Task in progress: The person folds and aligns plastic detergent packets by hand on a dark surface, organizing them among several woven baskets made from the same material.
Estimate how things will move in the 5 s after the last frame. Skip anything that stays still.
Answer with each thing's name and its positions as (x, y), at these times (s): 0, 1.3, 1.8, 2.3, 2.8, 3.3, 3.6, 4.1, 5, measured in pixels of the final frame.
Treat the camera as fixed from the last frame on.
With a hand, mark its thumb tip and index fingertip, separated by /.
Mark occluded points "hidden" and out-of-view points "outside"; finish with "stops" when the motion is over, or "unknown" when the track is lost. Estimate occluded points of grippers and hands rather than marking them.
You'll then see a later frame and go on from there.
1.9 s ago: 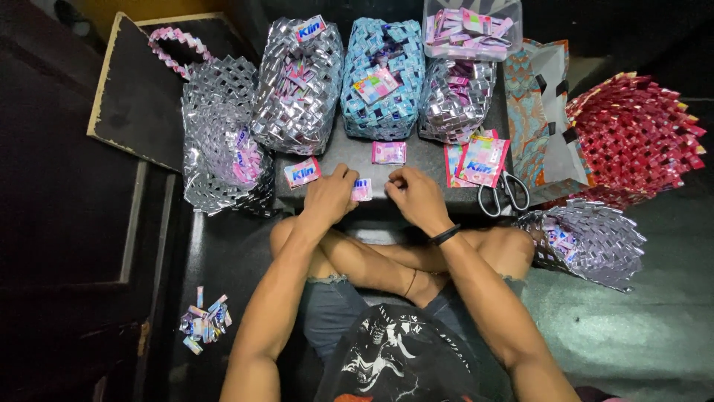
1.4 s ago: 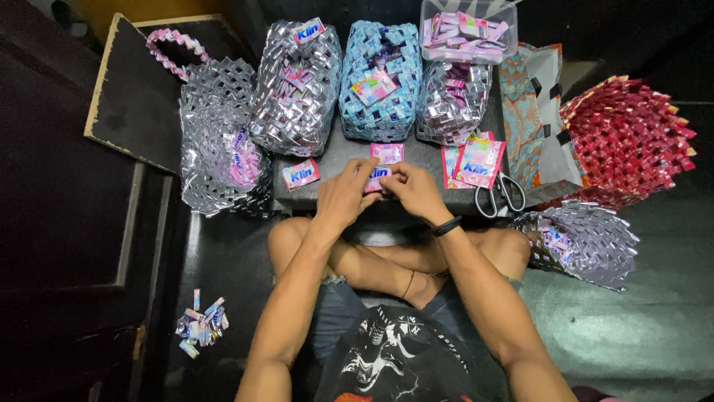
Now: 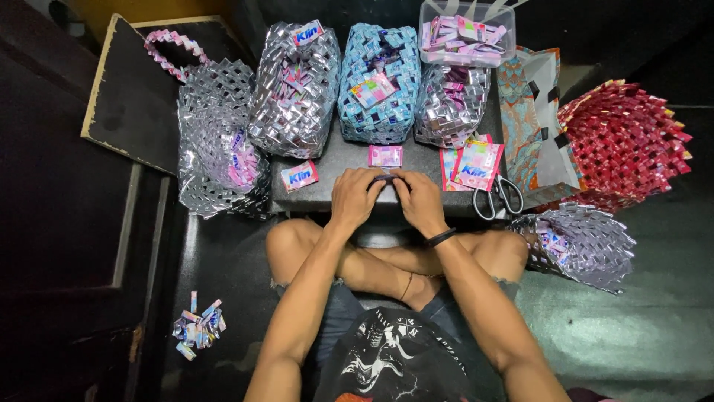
small folded pink Klin packet: (383, 179) (377, 183) (347, 163) (351, 159) stops
pink Klin detergent sachet with red edges: (477, 165) (477, 165) (477, 165) (477, 165) (483, 163) (499, 158) (477, 161) (454, 167) (442, 184)
left hand: (384, 182)/(383, 175) (377, 188)/(377, 179) (340, 164)/(336, 161) (350, 173)/(342, 160) (372, 173)/(373, 168) (390, 177)/(391, 169) (444, 186)/(434, 165) (420, 168)/(421, 164) (432, 181)/(429, 175)
right hand: (395, 180)/(392, 173) (386, 186)/(389, 176) (394, 174)/(393, 165) (393, 178)/(391, 171) (488, 155)/(504, 147) (519, 152)/(527, 153) (507, 159)/(508, 159) (482, 161)/(485, 161) (442, 177)/(442, 169)

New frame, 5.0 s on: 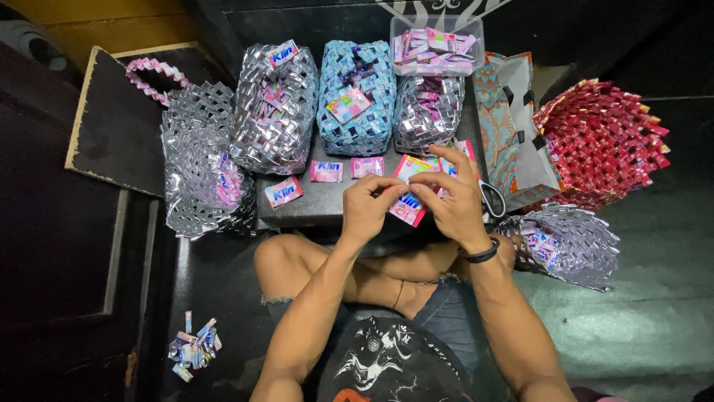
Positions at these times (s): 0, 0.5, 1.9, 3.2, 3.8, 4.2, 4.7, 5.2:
pink Klin detergent sachet with red edges: (413, 191) (413, 191) (382, 168) (392, 185) (391, 180) (390, 179) (393, 182) (395, 185)
left hand: (404, 189)/(401, 184) (400, 191)/(397, 183) (373, 179)/(369, 175) (384, 185)/(372, 168) (372, 183)/(353, 157) (391, 189)/(383, 172) (388, 195)/(395, 193) (380, 190)/(365, 171)
right hand: (412, 184)/(411, 176) (440, 181)/(440, 177) (509, 158)/(513, 150) (417, 189)/(418, 187) (417, 193)/(420, 177) (411, 187)/(412, 182) (422, 181)/(422, 182) (424, 179)/(424, 177)

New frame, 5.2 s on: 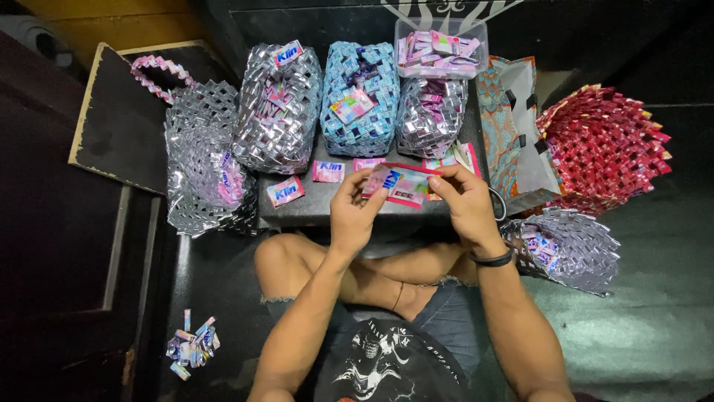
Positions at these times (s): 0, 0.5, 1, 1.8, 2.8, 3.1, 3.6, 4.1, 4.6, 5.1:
pink Klin detergent sachet with red edges: (402, 185) (399, 202) (411, 193) (412, 192) (410, 211) (408, 210) (409, 217) (403, 221) (396, 214) (397, 233)
left hand: (387, 190)/(372, 170) (393, 191)/(391, 185) (397, 200)/(390, 182) (425, 225)/(399, 163) (415, 224)/(420, 191) (415, 221)/(411, 199) (409, 223)/(405, 207) (403, 220)/(400, 205) (397, 211)/(388, 201) (397, 206)/(399, 193)
right hand: (431, 180)/(431, 178) (425, 206)/(421, 196) (431, 192)/(429, 201) (435, 194)/(436, 204) (424, 217)/(424, 197) (419, 221)/(426, 189) (425, 221)/(423, 204) (421, 214)/(421, 205) (413, 210)/(422, 191) (407, 212)/(408, 203)

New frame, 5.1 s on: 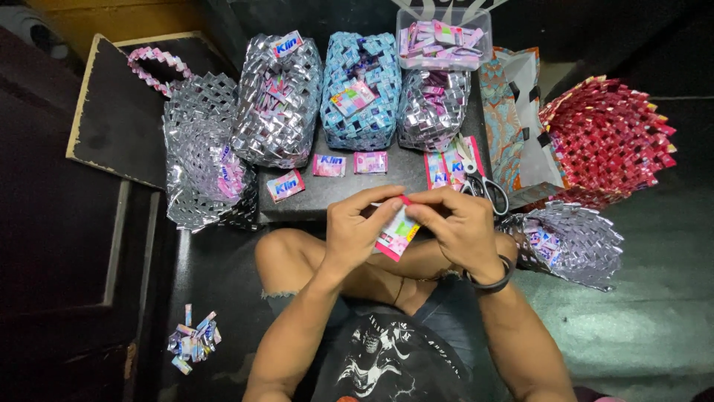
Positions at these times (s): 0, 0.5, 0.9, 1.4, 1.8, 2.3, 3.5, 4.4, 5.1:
pink Klin detergent sachet with red edges: (398, 229) (397, 223) (398, 223) (401, 218) (396, 221) (405, 221) (420, 231) (418, 192) (408, 185)
left hand: (398, 202)/(400, 188) (392, 200)/(391, 190) (394, 201)/(390, 188) (394, 202)/(390, 192) (395, 202)/(395, 200) (396, 204)/(394, 202) (409, 223)/(409, 221) (407, 206)/(398, 188) (382, 203)/(376, 175)
right hand: (408, 208)/(409, 198) (409, 209)/(416, 194) (411, 209)/(414, 198) (412, 206)/(413, 199) (405, 205)/(404, 198) (410, 200)/(407, 199) (416, 200)/(417, 206) (440, 181)/(439, 183) (431, 194)/(444, 174)

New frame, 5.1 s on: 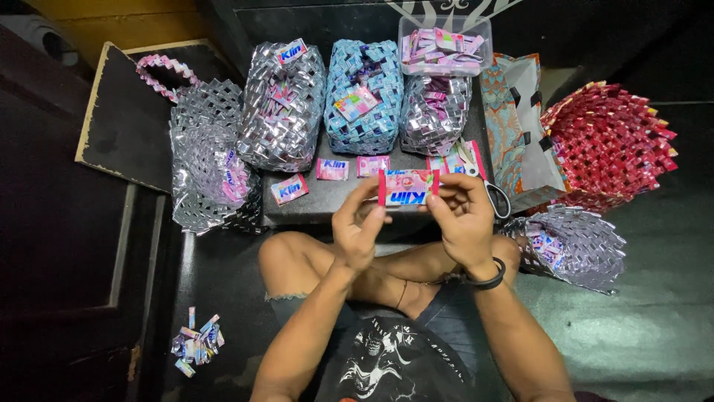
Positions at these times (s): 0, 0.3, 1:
left hand: (383, 206)/(377, 177) (388, 202)/(382, 184) (403, 206)/(392, 191)
right hand: (431, 197)/(444, 177) (423, 197)/(437, 172) (411, 210)/(416, 200)

